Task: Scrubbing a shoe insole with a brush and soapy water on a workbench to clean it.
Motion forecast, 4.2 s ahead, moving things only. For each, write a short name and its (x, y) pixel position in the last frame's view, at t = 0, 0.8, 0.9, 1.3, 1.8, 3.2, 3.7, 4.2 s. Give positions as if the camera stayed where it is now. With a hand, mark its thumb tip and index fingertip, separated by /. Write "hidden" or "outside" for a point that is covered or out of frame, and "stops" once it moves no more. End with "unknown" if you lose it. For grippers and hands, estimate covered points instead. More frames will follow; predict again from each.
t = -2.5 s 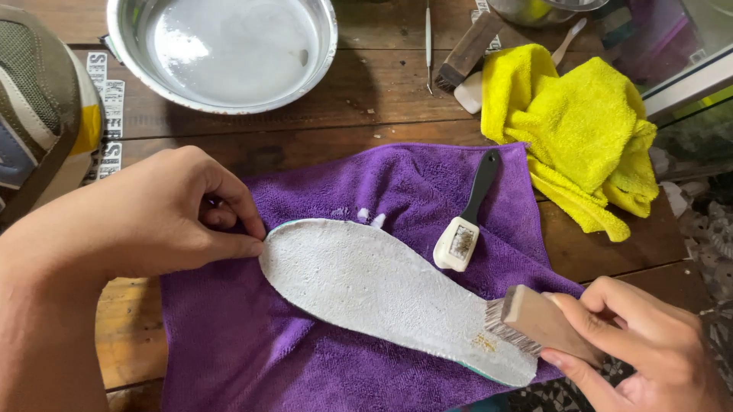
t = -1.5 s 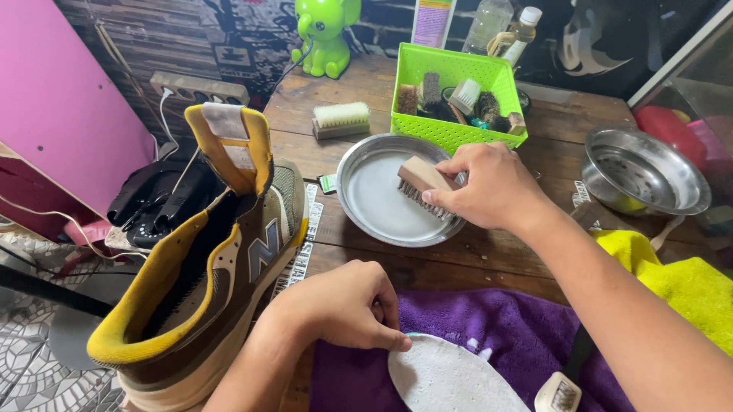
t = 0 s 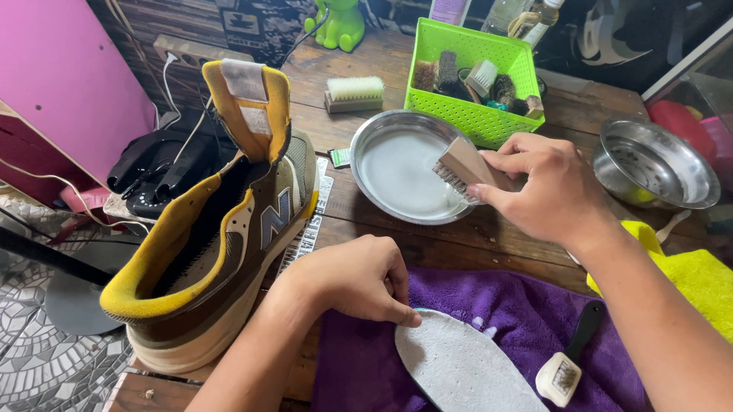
wooden scrubbing brush: (472, 172) (495, 188) (501, 190) (523, 223) (478, 351) (477, 349) (456, 365) (482, 360)
left hand: (415, 323)/(394, 315) (415, 322)/(397, 315) (414, 321)/(398, 315) (413, 318)/(398, 317) (405, 313)/(395, 316) stops
right hand: (474, 191)/(479, 159) (497, 204)/(498, 177) (505, 207)/(504, 180) (532, 242)/(532, 209) (479, 375)/(478, 328) (476, 378)/(480, 331) (446, 393)/(460, 347) (492, 381)/(487, 348)

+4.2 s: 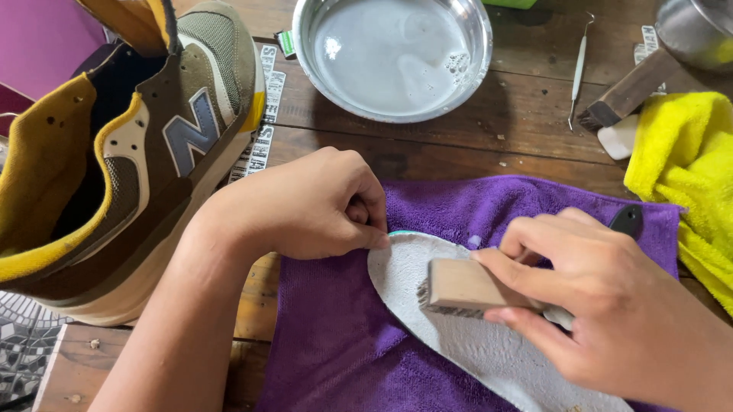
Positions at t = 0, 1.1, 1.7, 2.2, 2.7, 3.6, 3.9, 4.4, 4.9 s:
wooden scrubbing brush: (475, 290) (488, 299) (442, 273) (561, 395) (615, 411) (449, 315) (507, 372) (415, 323) (437, 298)
left hand: (377, 244)/(364, 248) (369, 252)/(359, 259) (371, 251)/(363, 254) (371, 257)/(352, 262) (375, 256)/(349, 260) (370, 256)/(356, 258) (374, 255)/(357, 258) (368, 254)/(358, 250) (367, 254)/(366, 249)
right hand: (487, 313)/(482, 276) (483, 335)/(464, 252) (424, 298)/(419, 223) (572, 401)/(545, 348) outside/(594, 336) (469, 353)/(434, 291) (564, 356)/(499, 339) (428, 346)/(382, 310) (445, 327)/(415, 283)

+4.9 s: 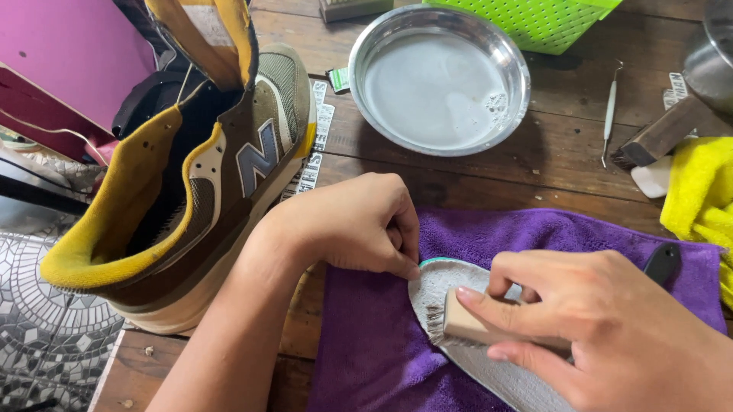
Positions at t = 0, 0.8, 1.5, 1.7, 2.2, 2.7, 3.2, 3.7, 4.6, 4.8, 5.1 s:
wooden scrubbing brush: (481, 323) (462, 282) (481, 280) (454, 310) (506, 281) (513, 354) (536, 330) (514, 392) outside outside outside
right hand: (488, 352)/(459, 306) (454, 296)/(435, 258) (478, 289)/(455, 255) (449, 327)/(417, 303) (499, 301)/(478, 266) (513, 387)/(475, 351) (537, 358)/(515, 307) outside/(490, 381) outside/(548, 394) outside/(625, 410) outside

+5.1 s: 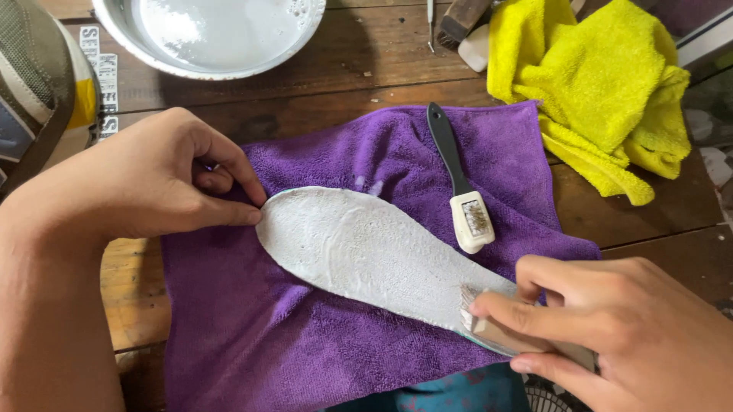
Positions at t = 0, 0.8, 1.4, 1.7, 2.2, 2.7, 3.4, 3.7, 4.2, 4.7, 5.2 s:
wooden scrubbing brush: (515, 332) (480, 297) (421, 301) (400, 260) (361, 226) (316, 205) (321, 205) (398, 239) (489, 287) (448, 278) (384, 253)
left hand: (251, 220)/(254, 223) (253, 221)/(260, 217) (251, 223)/(262, 213) (253, 225)/(258, 216) (246, 223)/(259, 212) (237, 218)/(253, 213) (239, 220)/(246, 211) (225, 215)/(249, 211) (246, 223)/(251, 221) stops
right hand: (522, 357)/(473, 305) (485, 325)/(450, 289) (436, 304)/(409, 284) (403, 261)/(375, 253) (360, 237)/(337, 212) (311, 225)/(280, 190) (328, 220)/(291, 177) (410, 256)/(378, 219) (501, 310)/(469, 268) (444, 285)/(423, 261) (383, 261)/(364, 235)

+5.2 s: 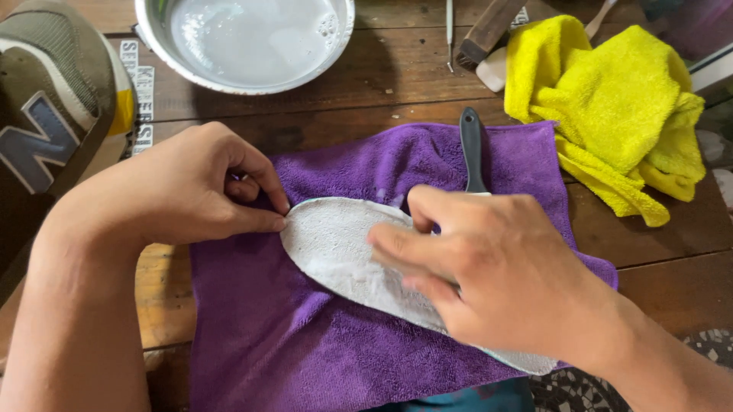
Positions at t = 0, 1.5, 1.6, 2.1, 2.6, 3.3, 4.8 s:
wooden scrubbing brush: (410, 265) (432, 243) (458, 240) outside (294, 22) (287, 32) outside
left hand: (278, 229)/(277, 229) (276, 225)/(282, 219) (274, 226)/(284, 221) (276, 227)/(285, 218) stops
right hand: (408, 273)/(391, 247) (442, 261)/(405, 228) (467, 254)/(428, 224) (338, 27)/outside (322, 15)/(269, 18) (322, 11)/(267, 31) outside

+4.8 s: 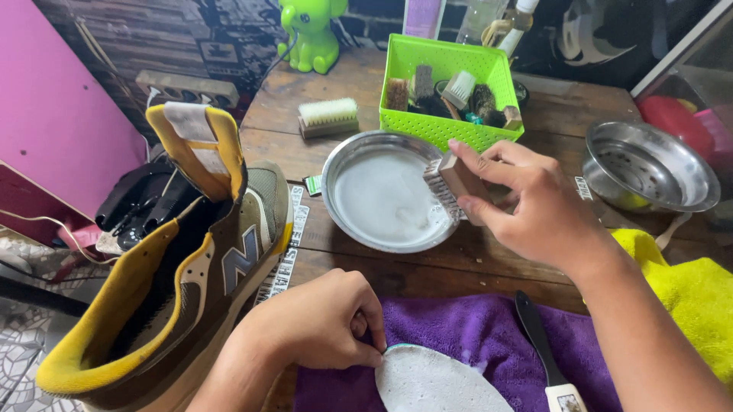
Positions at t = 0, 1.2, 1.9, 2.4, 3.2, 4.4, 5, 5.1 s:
wooden scrubbing brush: (460, 185) (478, 209) (500, 210) (440, 159) (473, 177) (519, 194) (458, 185) (450, 200)
right hand: (465, 202)/(449, 145) (476, 217)/(465, 194) (495, 219)/(480, 185) (442, 177)/(448, 116) (478, 186)/(463, 141) (518, 197)/(499, 152) (461, 204)/(464, 131) (455, 216)/(448, 155)

